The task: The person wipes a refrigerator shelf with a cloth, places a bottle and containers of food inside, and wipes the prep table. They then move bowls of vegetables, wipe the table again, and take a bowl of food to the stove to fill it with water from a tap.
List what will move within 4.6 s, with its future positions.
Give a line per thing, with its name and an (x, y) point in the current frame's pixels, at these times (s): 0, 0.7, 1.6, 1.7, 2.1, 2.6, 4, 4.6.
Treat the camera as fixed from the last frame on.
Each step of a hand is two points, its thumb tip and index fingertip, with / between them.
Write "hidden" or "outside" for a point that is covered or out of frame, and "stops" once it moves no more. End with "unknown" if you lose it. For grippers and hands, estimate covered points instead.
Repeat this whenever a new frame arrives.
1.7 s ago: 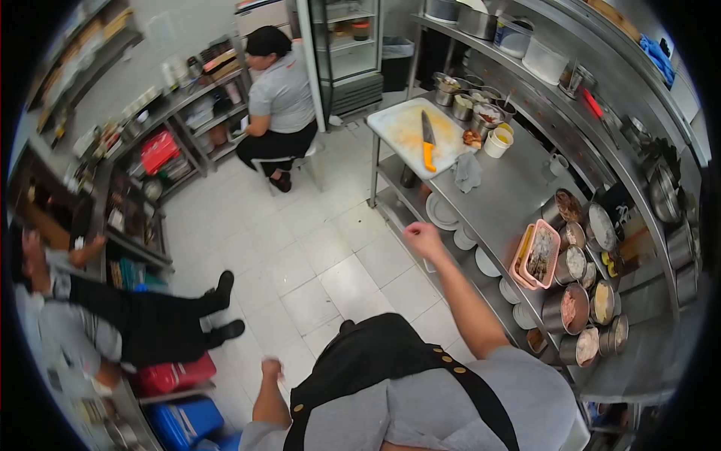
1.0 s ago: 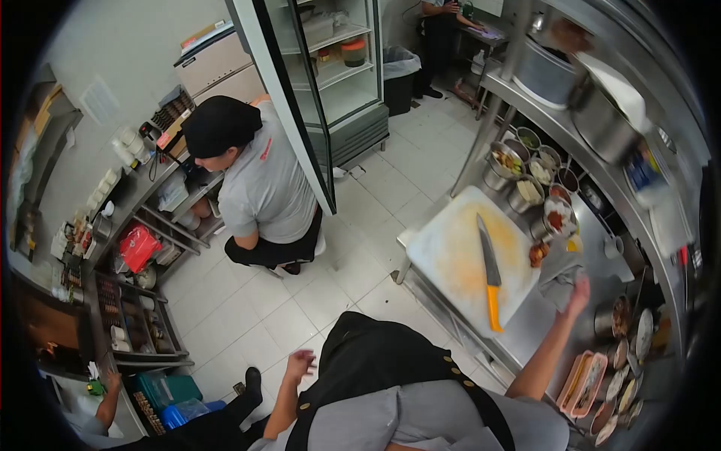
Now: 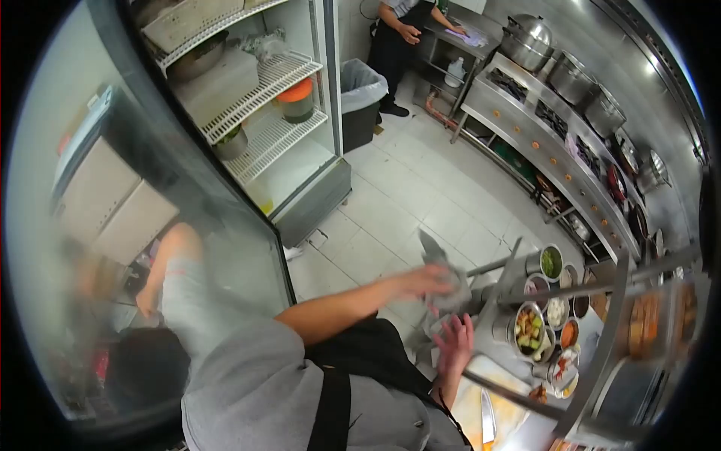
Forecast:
gray cloth: (445, 282) (385, 125) (349, 90) (335, 91) (303, 111) (261, 140) (282, 157) (286, 201)
steel bowl of yellow noodles: hidden (280, 78) (282, 77) (285, 77) (307, 78) (292, 146) hidden hidden
left hand: (446, 286)/(454, 278) (264, 90)/(268, 90) (273, 87)/(269, 88) (275, 87)/(272, 87) (300, 91)/(296, 91) (307, 156)/(309, 159) (248, 124)/(244, 127) (376, 198)/(376, 198)
right hand: (465, 327)/(464, 318) (400, 126)/(389, 133) (342, 112)/(336, 114) (329, 115)/(321, 116) (297, 135)/(283, 128) (280, 141)/(267, 139) (285, 152)/(272, 149) (289, 184)/(280, 186)

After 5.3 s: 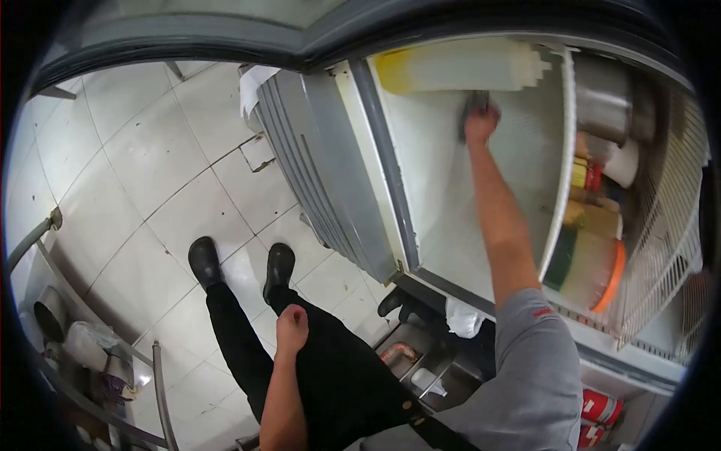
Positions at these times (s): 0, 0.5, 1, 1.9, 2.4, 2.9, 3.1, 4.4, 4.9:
gray cloth: (473, 113) (481, 173) (456, 170) (408, 62) (434, 210) (434, 126) (473, 172) (320, 78) (304, 308)
squeeze bottle with yellow sauce: (456, 67) (456, 67) (478, 102) (250, 319) (426, 199) (460, 79) stops
left hand: (302, 310)/(303, 309) (403, 156)/(389, 120) (472, 135)/(457, 92) (287, 320)/(268, 307) (433, 168)/(422, 127) (436, 129)/(429, 75) (271, 304)/(249, 276) (260, 378)/(254, 372) (345, 433)/(313, 414)
right hand: (469, 109)/(476, 104) (468, 175)/(473, 176) (450, 167)/(462, 179) (393, 57)/(400, 54) (449, 203)/(443, 203) (452, 125)/(460, 107) (465, 164)/(470, 159) (343, 133)/(343, 101) (345, 417)/(337, 395)

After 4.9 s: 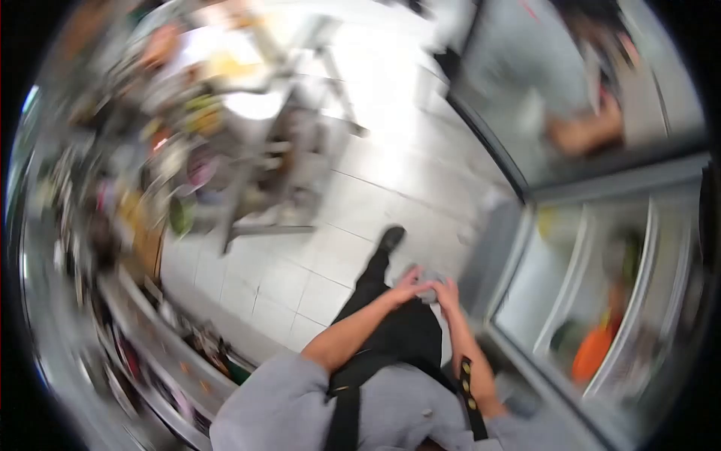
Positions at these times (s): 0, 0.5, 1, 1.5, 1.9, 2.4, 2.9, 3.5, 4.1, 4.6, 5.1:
gray cloth: (428, 285) (200, 162) (183, 58) stops
steel container of mixed vegetables: hidden (201, 115) (201, 115) (203, 113) (225, 103) (399, 200) (549, 285) hidden hidden hidden hidden
steel container of red onion: (203, 167) (203, 167) (203, 167) (203, 167) (202, 174) (275, 191) (539, 264) hidden hidden hidden hidden
steel container of chopped green onion: (181, 211) (181, 211) (181, 211) (181, 211) (188, 226) (228, 230) (497, 269) (546, 261) (545, 270) stops
steel container of white cubes: hidden hidden (171, 161) (171, 161) (171, 161) (171, 161) (171, 161) (171, 161) (171, 161) (170, 163) (180, 179)
steel container of pale strips: hidden (158, 203) (158, 203) (158, 203) (158, 203) (158, 203) (158, 203) (158, 203) (158, 203) (153, 206) (145, 219)
left hand: (426, 283)/(425, 268) (132, 202)/(124, 200) (104, 69)/(107, 68) (161, 197)/(163, 187) (184, 202)/(186, 197) (246, 211)/(258, 211) (524, 266)/(525, 268) (554, 278)/(562, 273) (267, 271)/(267, 270) (146, 220)/(149, 225) (148, 233)/(151, 233)
right hand: (436, 278)/(439, 275) (412, 282)/(414, 271) (349, 269)/(352, 258) (220, 106)/(226, 108) (242, 107)/(246, 107) (404, 219)/(411, 217) (544, 291)/(546, 292) (534, 291)/(534, 287) (297, 190)/(294, 185) (174, 158)/(179, 160) (187, 181)/(193, 186)

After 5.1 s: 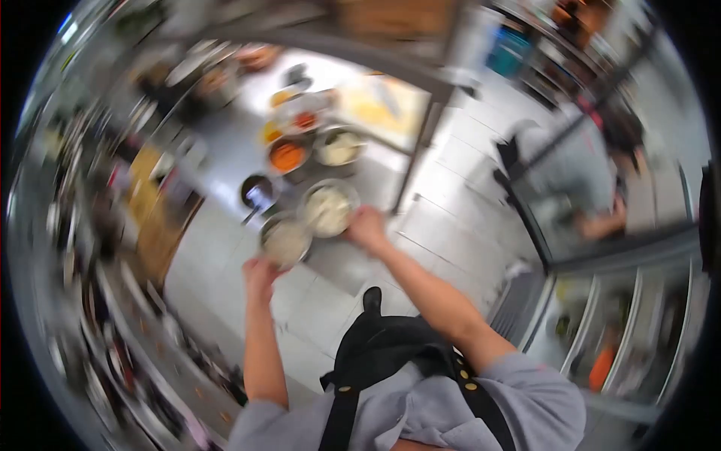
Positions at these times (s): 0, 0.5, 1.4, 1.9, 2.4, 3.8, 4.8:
squeeze bottle with yellow sauce: (572, 291) (572, 291) (572, 291) (574, 292) (559, 319) hidden (544, 351)
steel container of white cubes: (329, 209) (472, 299) hidden hidden hidden hidden hidden
steel container of pale strips: (285, 240) (371, 272) (503, 306) (507, 297) (553, 283) (568, 296) (568, 296)
steel container of white slices: (340, 149) (340, 149) (340, 149) (340, 149) (340, 149) (340, 149) (536, 291)
left hand: (272, 254)/(274, 255) (355, 285)/(357, 279) (493, 307)/(495, 304) (497, 298)/(500, 296) (549, 278)/(548, 279) (389, 329)/(383, 323) (359, 305)/(349, 302)
right hand: (346, 215)/(351, 222) (485, 312)/(485, 319) (580, 317)/(579, 321) (578, 298)/(587, 305) (559, 312)/(570, 318) (420, 178)/(416, 176) (534, 298)/(534, 299)

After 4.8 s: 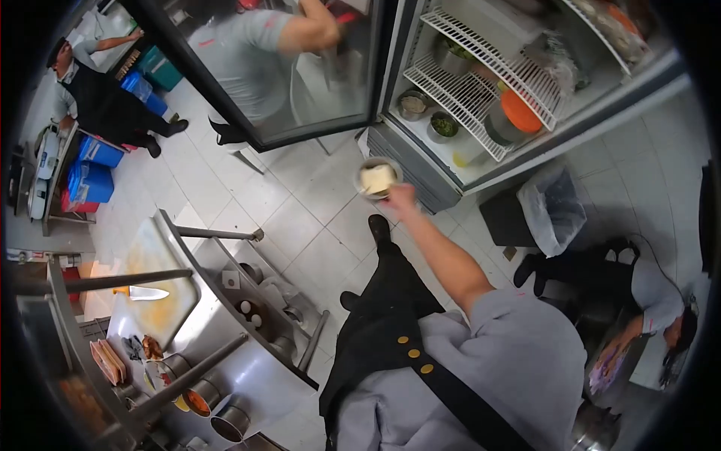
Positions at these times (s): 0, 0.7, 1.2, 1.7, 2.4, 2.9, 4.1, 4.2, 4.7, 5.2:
squeeze bottle with yellow sauce: (466, 153) (466, 153) (466, 153) (466, 153) (466, 153) (466, 152) (404, 103) stops
left hand: (335, 369)/(333, 369) (368, 225)/(344, 212) (348, 192)/(329, 181) (390, 135)/(385, 131) (420, 99)/(415, 96) (360, 187)/(361, 182) (350, 215)/(346, 212) (349, 218)/(344, 216) (354, 312)/(360, 308) (247, 440)/(248, 439)
right hand: (385, 185)/(387, 182) (452, 96)/(454, 96) (458, 110)/(462, 113) (466, 109)/(475, 113) (448, 120)/(447, 119) (471, 139)/(485, 144) (466, 118)/(472, 120) (461, 127)/(464, 128) (377, 207)/(370, 205) (263, 362)/(264, 359)

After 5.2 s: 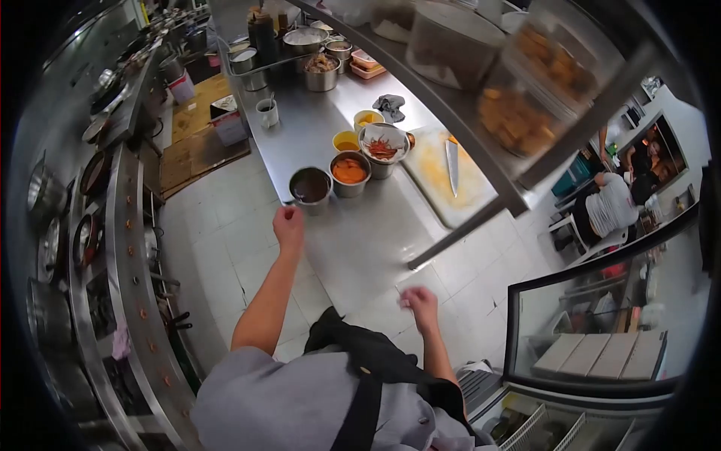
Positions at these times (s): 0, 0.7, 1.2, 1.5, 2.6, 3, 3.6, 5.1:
steel container of carrot slices: (349, 173) (348, 169) (378, 240) (443, 348) outside hidden hidden hidden
paper-lined steel bowl of red chilies: (383, 144) (383, 144) (383, 144) (387, 143) (358, 213) (384, 218) (406, 217) (406, 217)
plastic cup with yellow contents: (367, 120) (367, 120) (367, 120) (367, 120) (367, 120) (367, 120) (367, 120) (372, 136)
left hand: (303, 210)/(303, 211) (306, 272)/(307, 273) (348, 202)/(353, 207) (387, 149)/(394, 151) (355, 225)/(351, 217) (376, 233)/(370, 231) (281, 178)/(286, 180) (376, 120)/(378, 131)
right hand: (409, 289)/(407, 289) (363, 177)/(365, 179) (399, 259)/(398, 268) (446, 368)/(439, 375) outside (530, 433)/(526, 434) (369, 234)/(370, 233) (312, 261)/(309, 263)

